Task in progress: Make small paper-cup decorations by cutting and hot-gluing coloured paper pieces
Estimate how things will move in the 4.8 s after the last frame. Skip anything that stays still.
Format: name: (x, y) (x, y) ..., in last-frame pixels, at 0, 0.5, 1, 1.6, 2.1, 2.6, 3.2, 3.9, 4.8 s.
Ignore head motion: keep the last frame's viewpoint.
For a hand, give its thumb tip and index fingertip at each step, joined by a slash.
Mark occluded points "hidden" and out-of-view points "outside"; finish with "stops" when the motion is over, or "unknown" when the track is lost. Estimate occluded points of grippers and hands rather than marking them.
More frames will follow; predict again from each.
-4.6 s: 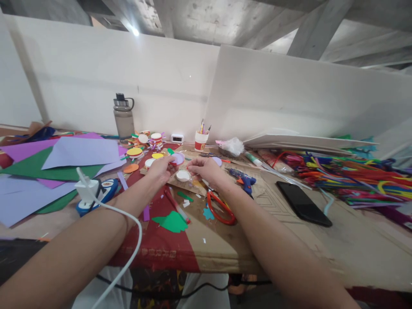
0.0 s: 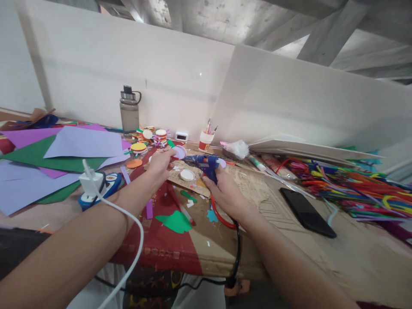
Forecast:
blue hot glue gun: (207, 163) (206, 163) (206, 164) (206, 164) (206, 164) (208, 164) (208, 163) (245, 168) (249, 187)
right hand: (206, 175)/(203, 166) (204, 176)/(202, 167) (205, 175)/(203, 166) (205, 175)/(202, 167) (204, 176)/(202, 168) (206, 176)/(204, 167) (207, 176)/(205, 167) (242, 179)/(243, 179) (196, 189)/(195, 191)

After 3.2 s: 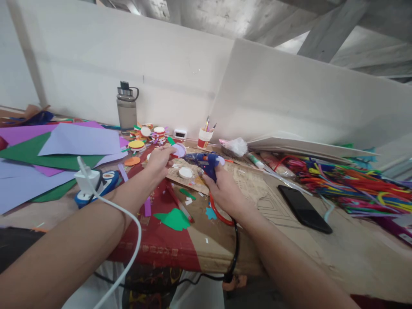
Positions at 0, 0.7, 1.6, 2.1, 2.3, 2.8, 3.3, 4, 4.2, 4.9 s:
small paper-cup decoration with lilac top and green tab: (178, 150) (174, 147) (177, 149) (179, 151) (183, 153) (188, 158) stops
blue hot glue gun: (207, 160) (243, 166) (248, 185) stops
left hand: (178, 150)/(173, 149) (173, 148)/(166, 146) (178, 148)/(171, 146) (179, 150)/(174, 149) (182, 152)/(177, 151) (188, 157)/(183, 155) (191, 159)/(185, 156) stops
right hand: (205, 174)/(203, 164) (241, 176)/(241, 176) (194, 187)/(193, 189) (193, 179)/(193, 179) (197, 168)/(195, 166) stops

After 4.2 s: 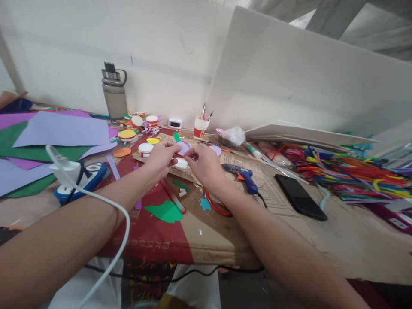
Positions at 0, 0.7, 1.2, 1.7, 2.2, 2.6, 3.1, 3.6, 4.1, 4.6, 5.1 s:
right hand: (188, 156)/(186, 159) (189, 158)/(186, 159) (189, 157)/(186, 159) (187, 158)/(185, 160) (187, 158)/(185, 160) (187, 158)/(185, 161) (191, 154)/(187, 153) (187, 157)/(185, 158) (186, 157)/(185, 159) (186, 157)/(185, 157) (196, 147)/(195, 144)

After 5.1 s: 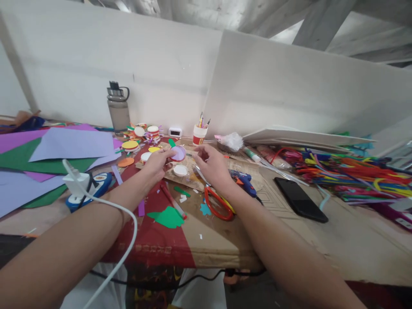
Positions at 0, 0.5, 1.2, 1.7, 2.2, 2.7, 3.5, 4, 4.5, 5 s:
small paper-cup decoration with lilac top and green tab: (181, 155) (180, 152) (180, 153) (183, 156) (185, 158) (185, 158) (181, 153) (180, 154) (179, 153) (176, 149)
right hand: (195, 155)/(194, 152) (190, 158)/(189, 154) (192, 157)/(191, 154) (192, 156)/(192, 154) (190, 156)/(189, 155) (193, 153)/(191, 155) (193, 154)/(190, 156) (192, 155)/(190, 158) (190, 159)/(188, 159) (191, 164)/(187, 165)

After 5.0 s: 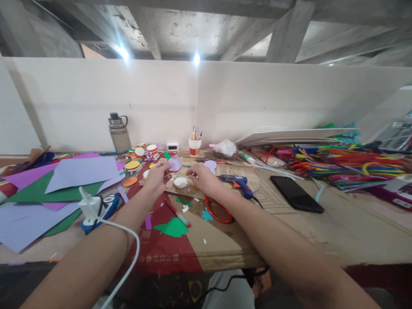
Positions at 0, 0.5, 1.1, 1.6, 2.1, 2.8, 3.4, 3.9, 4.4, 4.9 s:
blue hot glue gun: (239, 182) (239, 182) (239, 182) (239, 182) (239, 182) (239, 182) (239, 182) (239, 182) (249, 178) (198, 155)
right hand: (190, 176)/(187, 177) (190, 185)/(190, 186) (192, 190)/(191, 192) (192, 183)/(191, 186) (189, 183)/(186, 183) (190, 176)/(188, 177) (199, 169)/(196, 170) (240, 177)/(242, 179) (251, 187)/(252, 188) (197, 168)/(197, 162)

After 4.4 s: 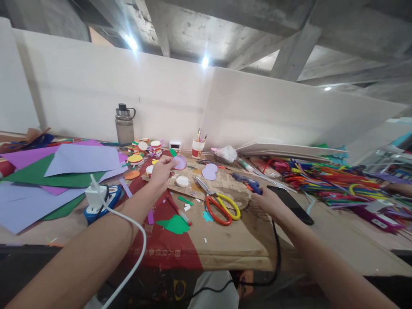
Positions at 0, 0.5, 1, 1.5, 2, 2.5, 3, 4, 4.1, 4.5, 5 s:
blue hot glue gun: (250, 184) (209, 155) (207, 167) (204, 168) (203, 168) (203, 168) (202, 169) (234, 164) (244, 169) (245, 177) (246, 188)
right hand: (251, 193)/(252, 194) (204, 168)/(204, 163) (203, 179)/(201, 168) (202, 179)/(200, 168) (202, 179)/(200, 168) (202, 180)/(200, 167) (202, 180)/(200, 171) (230, 174)/(231, 172) (240, 177)/(240, 178) (230, 183)/(231, 186) (183, 202)/(187, 203)

